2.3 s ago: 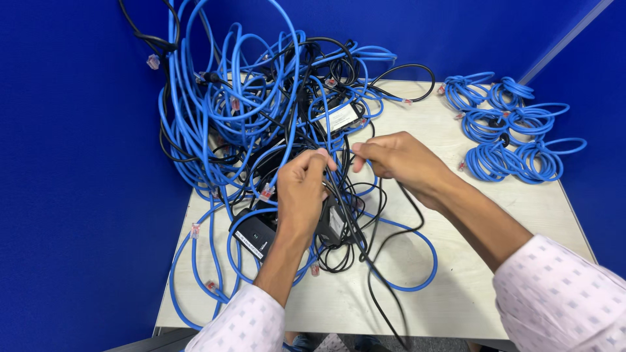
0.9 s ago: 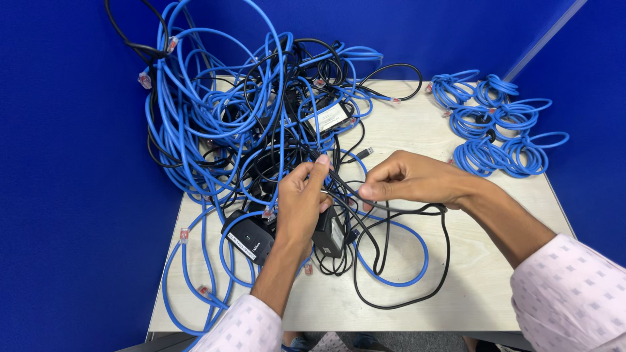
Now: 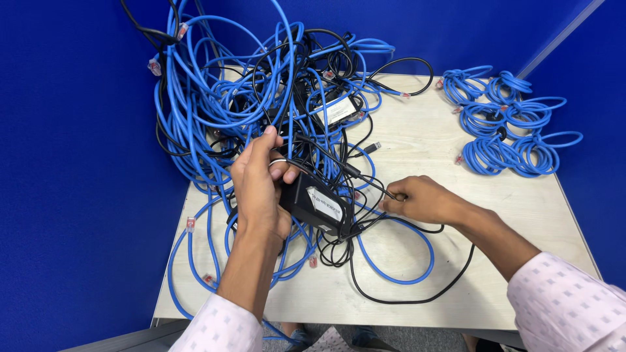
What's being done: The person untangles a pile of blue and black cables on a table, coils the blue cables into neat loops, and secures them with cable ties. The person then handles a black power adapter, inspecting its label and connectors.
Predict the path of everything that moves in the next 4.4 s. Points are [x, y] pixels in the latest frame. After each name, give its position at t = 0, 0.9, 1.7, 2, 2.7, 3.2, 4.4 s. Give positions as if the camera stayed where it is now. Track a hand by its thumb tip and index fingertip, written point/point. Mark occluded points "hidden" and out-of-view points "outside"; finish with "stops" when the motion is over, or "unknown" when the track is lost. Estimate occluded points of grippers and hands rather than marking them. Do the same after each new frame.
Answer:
black power adapter with cord: [317, 204] [321, 191] [317, 166] [312, 152] [328, 154] [336, 139] [341, 151]
left hand: [268, 127]/[279, 144] [298, 103]/[305, 116] [295, 109]/[316, 135] [277, 111]/[319, 130] [343, 137]/[343, 136] [322, 126]/[341, 127] [337, 127]/[345, 132]
right hand: [380, 207]/[389, 211] [329, 198]/[329, 171] [359, 157]/[354, 149] [355, 175]/[355, 155] [366, 191]/[353, 177] [362, 188]/[350, 174] [394, 151]/[390, 135]

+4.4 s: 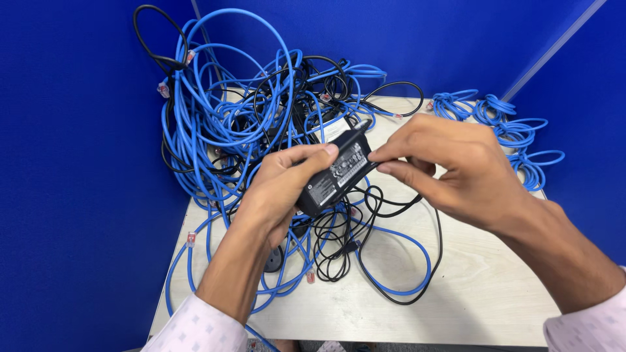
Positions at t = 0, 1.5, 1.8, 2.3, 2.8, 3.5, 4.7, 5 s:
black power adapter with cord: [335, 171] [377, 214] [380, 186] [349, 156] [333, 148] [330, 141] [366, 150] [374, 148]
left hand: [331, 149]/[339, 154] [361, 202]/[357, 193] [343, 170]/[348, 172] [300, 138]/[323, 139] [277, 138]/[299, 127] [277, 135]/[296, 129] [341, 187]/[324, 158] [335, 204]/[335, 173]
right hand: [383, 170]/[378, 156] [381, 167]/[384, 161] [377, 160]/[371, 156] [356, 186]/[349, 182] [356, 195]/[352, 184] [342, 204]/[332, 182] [384, 143]/[366, 155] [394, 137]/[369, 155]

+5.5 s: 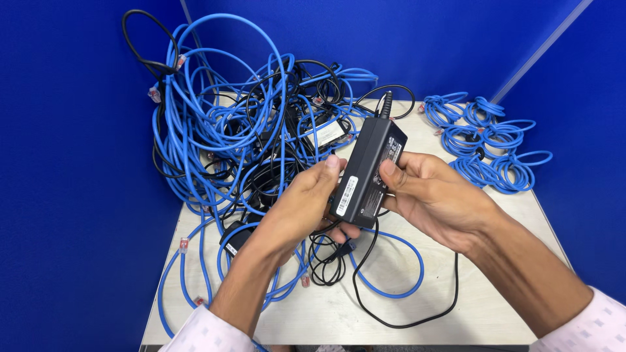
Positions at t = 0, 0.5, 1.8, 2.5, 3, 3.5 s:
black power adapter with cord: [369, 172] [384, 145] [355, 107] [332, 124] [326, 179] [355, 236]
left hand: [331, 161]/[351, 172] [356, 160]/[355, 174] [347, 147]/[355, 157] [315, 147]/[329, 165] [304, 192]/[295, 202] [304, 258]/[304, 230]
right hand: [382, 159]/[358, 170] [404, 132]/[377, 146] [336, 211]/[318, 224] [404, 182]/[407, 188] [382, 190]/[377, 176] [359, 185]/[345, 175]

